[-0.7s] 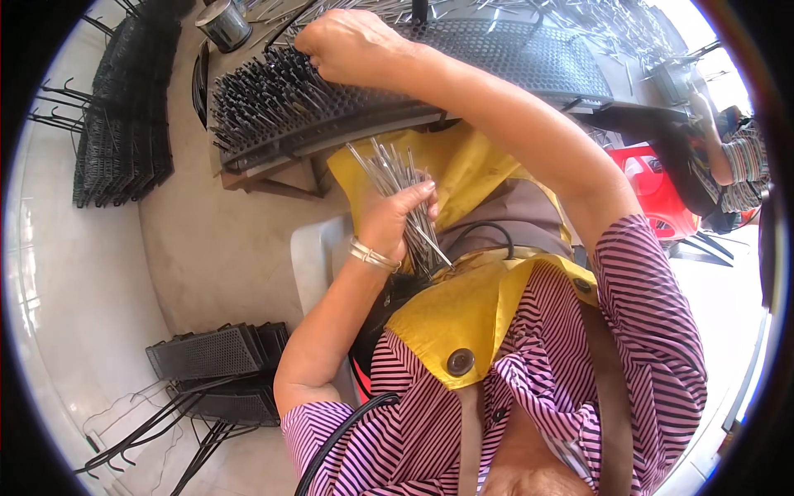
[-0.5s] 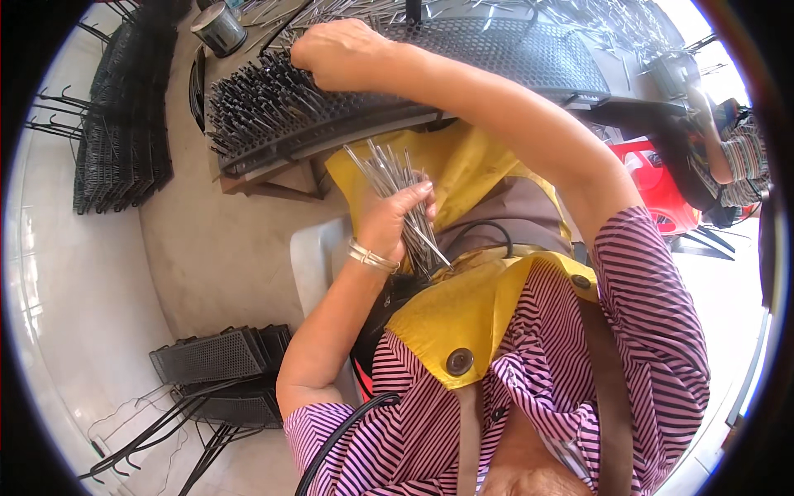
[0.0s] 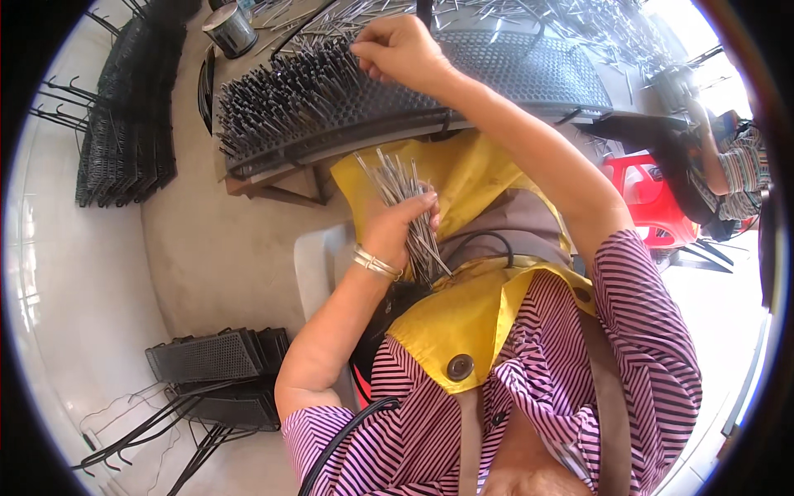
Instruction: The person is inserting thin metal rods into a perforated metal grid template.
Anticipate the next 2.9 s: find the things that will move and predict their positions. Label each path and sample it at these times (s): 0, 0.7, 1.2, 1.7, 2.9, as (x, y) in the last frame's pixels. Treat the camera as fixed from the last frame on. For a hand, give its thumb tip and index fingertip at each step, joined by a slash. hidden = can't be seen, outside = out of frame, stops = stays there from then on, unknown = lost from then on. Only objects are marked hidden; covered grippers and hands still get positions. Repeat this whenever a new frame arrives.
thin metal rod: (351, 56) (347, 68) (350, 79) hidden hidden
left hand: (431, 196)/(428, 190) (429, 197)/(428, 191) (433, 196)/(430, 190) (437, 203)/(434, 192) (448, 207)/(442, 196)
right hand: (354, 49)/(357, 55) (346, 58)/(357, 56) (354, 73)/(357, 64) (415, 167)/(418, 164) (426, 161)/(421, 149)

